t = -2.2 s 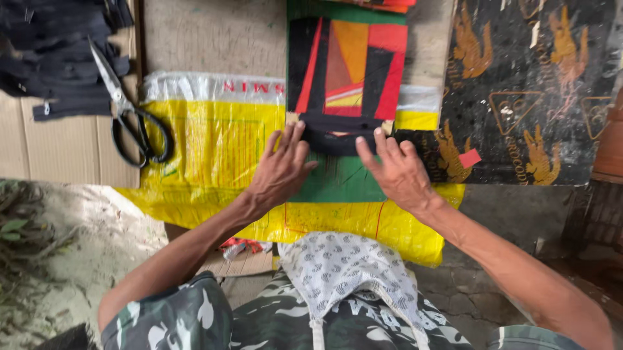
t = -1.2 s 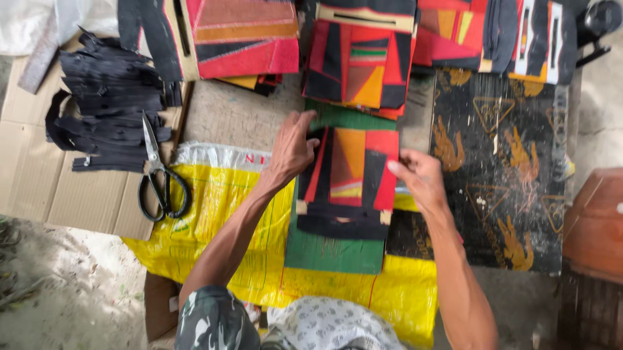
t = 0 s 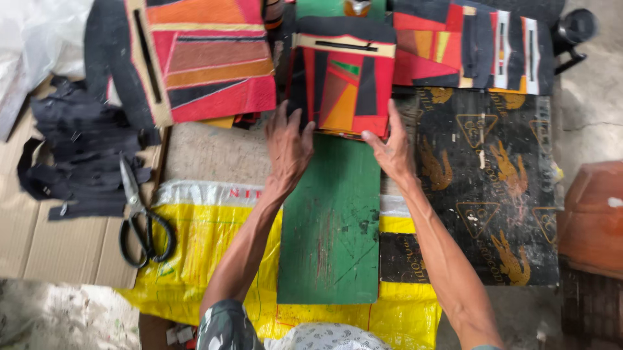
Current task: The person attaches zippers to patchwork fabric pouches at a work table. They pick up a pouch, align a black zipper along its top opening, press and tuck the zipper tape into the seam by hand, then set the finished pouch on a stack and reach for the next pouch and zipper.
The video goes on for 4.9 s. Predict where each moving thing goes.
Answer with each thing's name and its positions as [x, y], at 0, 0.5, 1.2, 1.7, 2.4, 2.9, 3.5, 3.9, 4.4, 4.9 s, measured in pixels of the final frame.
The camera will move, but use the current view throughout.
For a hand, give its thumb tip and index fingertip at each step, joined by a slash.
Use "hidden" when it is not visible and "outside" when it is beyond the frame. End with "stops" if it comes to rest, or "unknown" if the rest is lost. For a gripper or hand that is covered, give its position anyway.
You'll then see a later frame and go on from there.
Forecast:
patchwork pouch panel with open slot: [443, 47] [443, 47] [443, 49] [514, 191] [441, 224] [434, 237] [437, 231] stops
black zipper: [469, 45] [469, 45] [475, 42] [506, 153] [446, 189] [401, 188] [319, 197] [325, 212] stops
left hand: [310, 124]/[297, 109] [336, 176]/[333, 165] [336, 174]/[335, 162] [348, 195]/[343, 175] [395, 260]/[395, 238] [385, 248]/[383, 233] [318, 243]/[320, 235] [333, 222]/[334, 216] [334, 216]/[336, 210] [335, 217]/[337, 212]
right hand: [361, 132]/[391, 97] [490, 71]/[502, 72] [474, 55]/[504, 47] [570, 190]/outside [475, 209]/[482, 204] [430, 227]/[439, 219] [342, 233]/[347, 222] [350, 225]/[353, 212] [354, 220]/[355, 218] [348, 223]/[347, 219]

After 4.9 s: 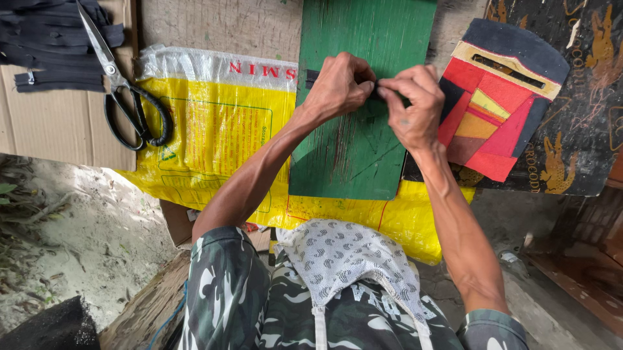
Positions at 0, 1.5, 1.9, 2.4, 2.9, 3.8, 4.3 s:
patchwork pouch panel with open slot: [498, 99] [496, 106] [578, 118] [357, 177] [347, 160] [348, 152] [355, 122]
left hand: [367, 84]/[370, 78] [333, 79]/[330, 66] [390, 153]/[396, 122] [327, 173]/[328, 157] [315, 137]/[311, 127] [316, 131]/[312, 123] [321, 110]/[312, 100]
right hand: [383, 90]/[384, 83] [433, 160]/[447, 135] outside [402, 177]/[406, 154] [394, 148]/[402, 132] [401, 133]/[413, 107] [409, 99]/[421, 88]

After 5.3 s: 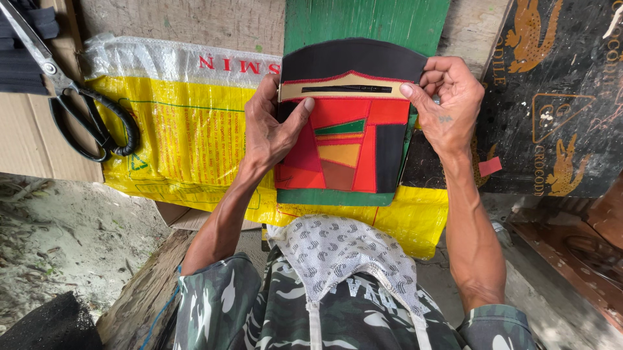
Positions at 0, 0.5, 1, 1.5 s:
left hand: [310, 101]/[301, 85] [310, 101]/[301, 87] [311, 101]/[302, 86] [306, 90]/[310, 68]
right hand: [402, 83]/[421, 69] [400, 85]/[420, 69] [400, 85]/[421, 67] [404, 85]/[406, 83]

